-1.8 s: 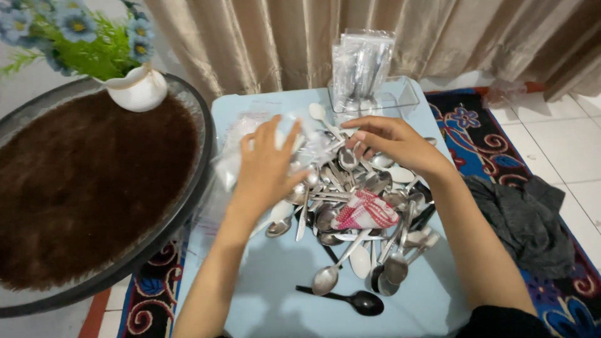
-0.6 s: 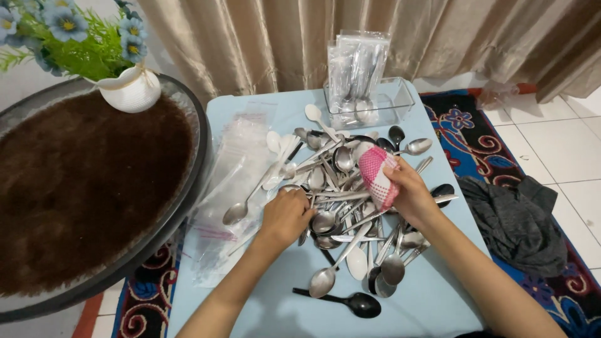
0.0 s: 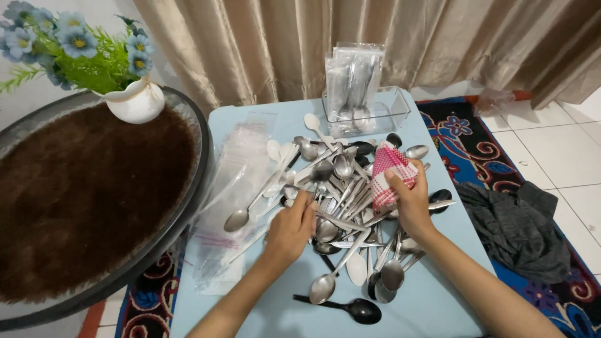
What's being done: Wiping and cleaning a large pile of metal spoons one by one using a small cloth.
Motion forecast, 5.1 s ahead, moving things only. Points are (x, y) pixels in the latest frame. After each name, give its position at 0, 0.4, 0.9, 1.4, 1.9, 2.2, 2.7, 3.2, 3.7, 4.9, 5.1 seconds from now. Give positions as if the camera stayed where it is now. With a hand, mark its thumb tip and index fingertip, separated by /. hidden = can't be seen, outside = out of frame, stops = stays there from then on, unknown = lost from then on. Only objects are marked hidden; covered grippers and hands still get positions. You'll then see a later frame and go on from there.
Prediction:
red and white checkered cloth: (391, 175) (380, 183) (350, 197) (349, 195) (354, 189) (353, 189) (354, 190) (354, 192) (340, 211) (346, 203) (346, 202)
metal spoon: (313, 186) (320, 197) (325, 205) (326, 204) (328, 201) (328, 200) (327, 202) (328, 203) (326, 201) (327, 208) (327, 208)
left hand: (309, 207)/(313, 212) (313, 218)/(320, 203) (322, 222)/(326, 201) (323, 225)/(326, 202) (321, 227)/(326, 203) (318, 229)/(324, 203) (319, 229)/(325, 202) (319, 230)/(324, 203) (319, 229)/(323, 207) (320, 229)/(326, 205) (321, 229)/(327, 204)
right hand: (382, 173)/(395, 165) (375, 189)/(378, 166) (358, 203)/(344, 189) (358, 211)/(346, 185) (360, 199)/(350, 180) (359, 199)/(349, 180) (360, 199)/(350, 180) (362, 200)/(351, 182) (349, 218)/(334, 200) (358, 217)/(342, 191) (358, 216)/(343, 191)

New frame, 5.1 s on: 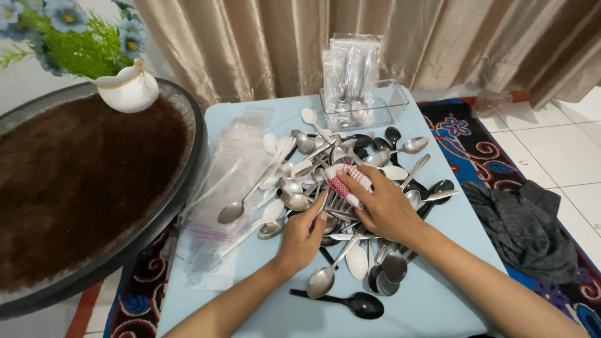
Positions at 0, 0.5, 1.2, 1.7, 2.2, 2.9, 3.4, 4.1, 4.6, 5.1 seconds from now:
red and white checkered cloth: (347, 182) (352, 179) (355, 173) (354, 173) (349, 183) (358, 177) (361, 174) (344, 197) stops
right hand: (359, 202)/(342, 174) (364, 196)/(347, 169) (364, 193)/(352, 168) (360, 194)/(349, 169) (355, 200)/(345, 174) (359, 193)/(352, 170) (361, 193)/(354, 167) (348, 212)/(340, 185) (349, 209)/(342, 182) (352, 204)/(340, 185)

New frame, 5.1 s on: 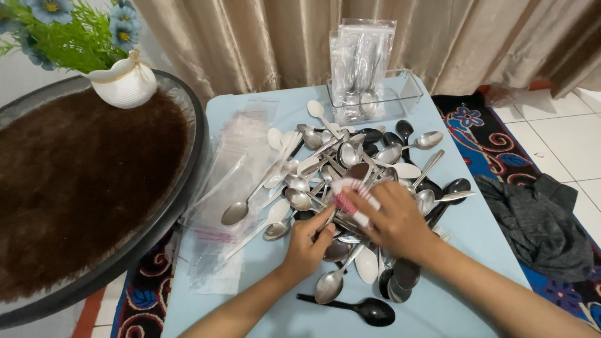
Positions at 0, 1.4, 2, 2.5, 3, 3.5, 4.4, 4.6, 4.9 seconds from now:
red and white checkered cloth: (354, 200) (345, 216) (341, 227) (341, 224) (342, 220) (354, 207) (357, 203) (375, 181) (410, 162)
metal spoon: (345, 191) (339, 182) (335, 181) (334, 180) (334, 181) (340, 183) (348, 189) (346, 197) (329, 188)
left hand: (333, 227)/(338, 199) (305, 205)/(340, 186) (301, 205)/(336, 185) (301, 203)/(336, 184) (306, 208)/(336, 186) (320, 217)/(332, 196) (338, 225)/(338, 197) (335, 224)/(340, 198) (319, 210)/(335, 215)
right hand: (362, 207)/(350, 188) (350, 229)/(337, 211) (345, 239)/(332, 223) (344, 235)/(332, 218) (342, 234)/(334, 214) (354, 220)/(345, 200) (360, 213)/(353, 190) (374, 195)/(371, 171) (405, 169)/(407, 148)

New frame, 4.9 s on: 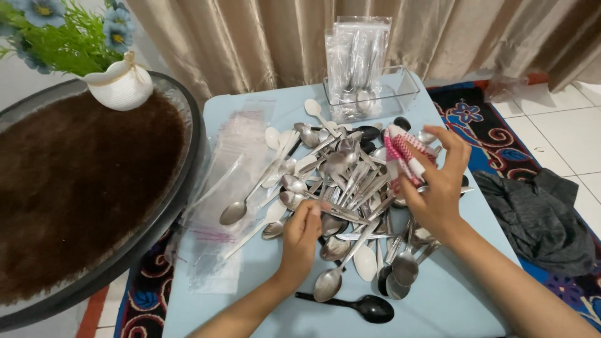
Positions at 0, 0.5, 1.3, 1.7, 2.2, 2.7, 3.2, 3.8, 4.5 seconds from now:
red and white checkered cloth: (405, 158) (366, 191) (362, 181) (372, 177) (369, 189) (372, 178) (372, 185) (363, 182) (355, 197)
metal spoon: (325, 185) (341, 200) (337, 203) (345, 198) (342, 199) (346, 197) (344, 198) (342, 196) (332, 201)
left hand: (315, 207)/(331, 212) (330, 220)/(344, 208) (331, 221)/(339, 199) (333, 224)/(341, 200) (330, 221)/(337, 197) (332, 226)/(340, 203) (331, 222)/(339, 200) stops
right hand: (400, 165)/(401, 144) (362, 202)/(359, 167) (372, 194)/(357, 180) (372, 196)/(381, 179) (365, 199)/(362, 173) (378, 192)/(372, 158) (369, 199)/(374, 165) (363, 195)/(358, 166) (357, 211)/(347, 185)

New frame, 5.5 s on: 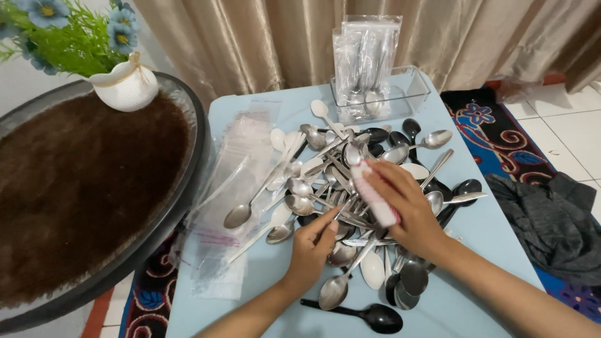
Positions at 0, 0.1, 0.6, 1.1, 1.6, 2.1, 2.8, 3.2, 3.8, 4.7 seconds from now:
red and white checkered cloth: (374, 193) (365, 207) (368, 205) (381, 186) (371, 200) (360, 212) (372, 201) (351, 227) (349, 233) (360, 219)
metal spoon: (346, 206) (338, 208) (342, 209) (351, 205) (346, 211) (337, 220) (350, 214) (345, 189) (344, 184) (342, 195)
left hand: (335, 225)/(342, 205) (332, 223)/(337, 202) (336, 227)/(342, 207) (338, 228)/(346, 210) (338, 228)/(345, 209) (336, 227)/(343, 208) (341, 228)/(347, 209) (321, 221)/(333, 199) (317, 215)/(340, 193) (324, 220)/(348, 196)
right hand: (380, 205)/(366, 177) (368, 219)/(355, 194) (369, 217)/(359, 190) (394, 208)/(375, 167) (374, 210)/(361, 185) (374, 221)/(346, 204) (375, 212)/(362, 185) (360, 232)/(339, 212) (342, 247)/(330, 226) (355, 241)/(341, 219)

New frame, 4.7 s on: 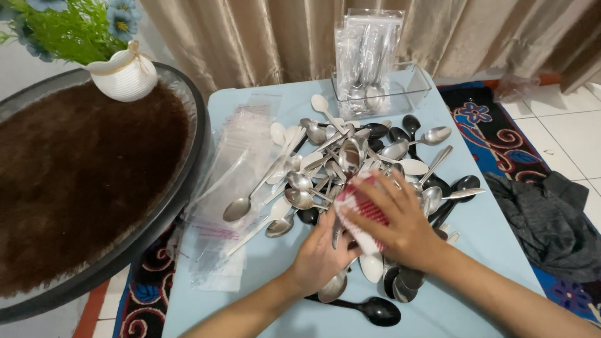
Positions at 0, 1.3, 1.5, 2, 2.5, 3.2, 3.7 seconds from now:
red and white checkered cloth: (362, 211) (381, 199) (397, 182) (414, 182) (379, 195) (360, 219) (352, 241)
metal spoon: (344, 188) (359, 221) (374, 220) (346, 191) (354, 213) (346, 186) (322, 173)
left hand: (325, 213)/(350, 190) (355, 239)/(359, 208) (354, 239)/(368, 218) (340, 221)/(348, 212) (348, 233)/(354, 204) (335, 219)/(356, 227) (322, 204)/(332, 179)
right hand: (356, 234)/(343, 211) (378, 205)/(362, 191) (399, 192)/(381, 168) (396, 188)/(414, 159) (370, 209)/(371, 180) (366, 228)/(349, 208) (360, 254)/(340, 242)

